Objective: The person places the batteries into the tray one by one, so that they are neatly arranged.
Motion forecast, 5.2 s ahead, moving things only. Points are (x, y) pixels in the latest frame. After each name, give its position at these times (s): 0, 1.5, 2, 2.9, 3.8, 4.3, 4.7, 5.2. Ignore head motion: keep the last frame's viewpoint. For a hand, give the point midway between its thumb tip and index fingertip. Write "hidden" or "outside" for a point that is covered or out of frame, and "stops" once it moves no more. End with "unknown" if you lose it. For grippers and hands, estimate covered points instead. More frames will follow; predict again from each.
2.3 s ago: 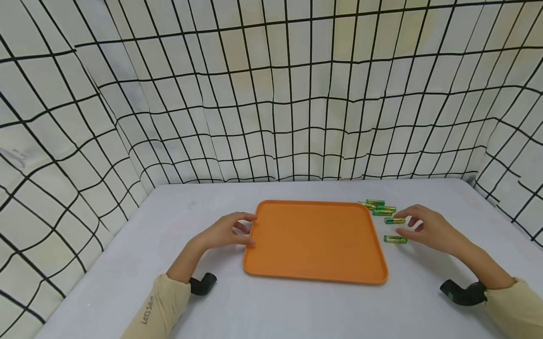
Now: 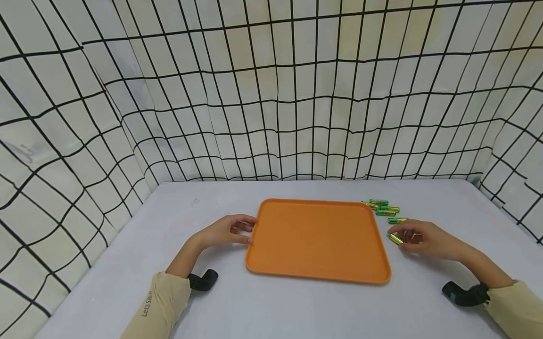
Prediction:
green and gold battery: (396, 240) (390, 227) (380, 219) (357, 215) (339, 214) (333, 213) (326, 214) (321, 213)
right hand: (382, 239) (375, 227) (366, 220) (344, 216) (327, 214) (322, 214) (315, 215) (310, 214)

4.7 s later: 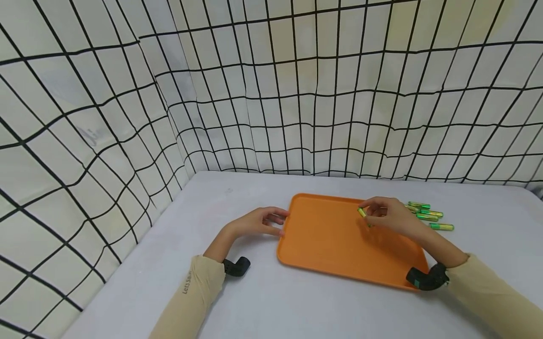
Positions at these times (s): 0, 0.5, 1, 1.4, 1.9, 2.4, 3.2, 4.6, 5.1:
green and gold battery: (362, 213) (357, 212) (343, 208) (337, 208) (328, 209) (323, 211) (315, 212) (304, 210) (298, 210)
right hand: (350, 213) (345, 212) (331, 209) (325, 208) (317, 208) (312, 211) (304, 212) (293, 209) (286, 209)

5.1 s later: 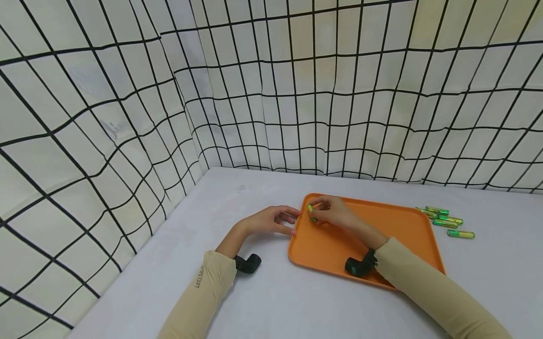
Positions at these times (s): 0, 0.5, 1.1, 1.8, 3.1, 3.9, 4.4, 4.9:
right hand: (299, 208) (296, 209) (295, 210) (295, 211) (294, 210) (300, 209) (304, 211) (311, 214)

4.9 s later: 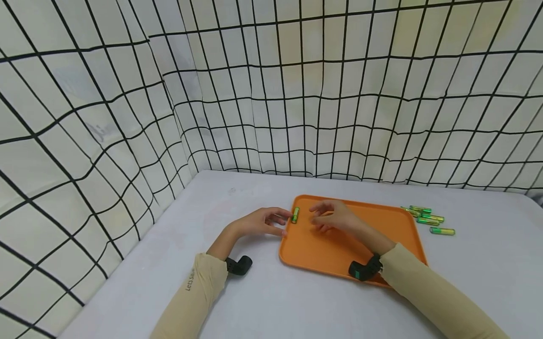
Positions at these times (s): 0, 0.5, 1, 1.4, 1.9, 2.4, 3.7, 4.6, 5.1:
right hand: (301, 215) (313, 214) (329, 210) (341, 207) (360, 206) (376, 209) (411, 217) (431, 220) (430, 224)

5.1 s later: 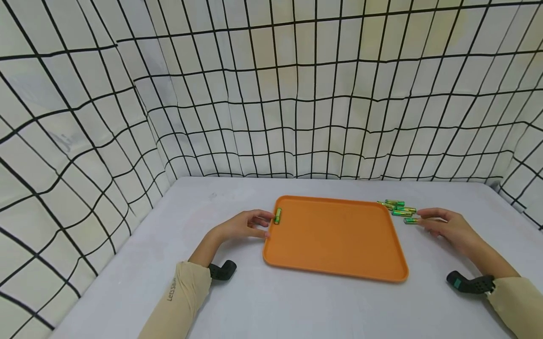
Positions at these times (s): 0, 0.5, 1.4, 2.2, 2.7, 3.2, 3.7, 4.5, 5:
green and gold battery: (413, 221) (413, 223) (414, 222) (403, 219) (393, 219) (386, 216) (377, 213) (364, 207) (353, 204)
right hand: (403, 217) (402, 219) (401, 222) (392, 219) (382, 220) (376, 217) (367, 214) (355, 208) (347, 207)

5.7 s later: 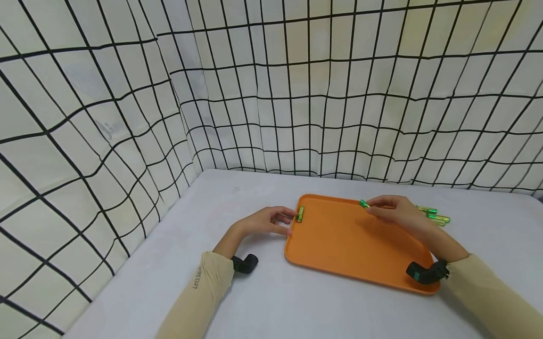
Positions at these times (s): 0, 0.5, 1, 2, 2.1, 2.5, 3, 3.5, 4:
green and gold battery: (366, 205) (352, 206) (343, 206) (326, 208) (323, 208) (318, 210) (312, 210) stops
right hand: (356, 207) (342, 208) (334, 209) (317, 211) (315, 211) (309, 213) (303, 212) stops

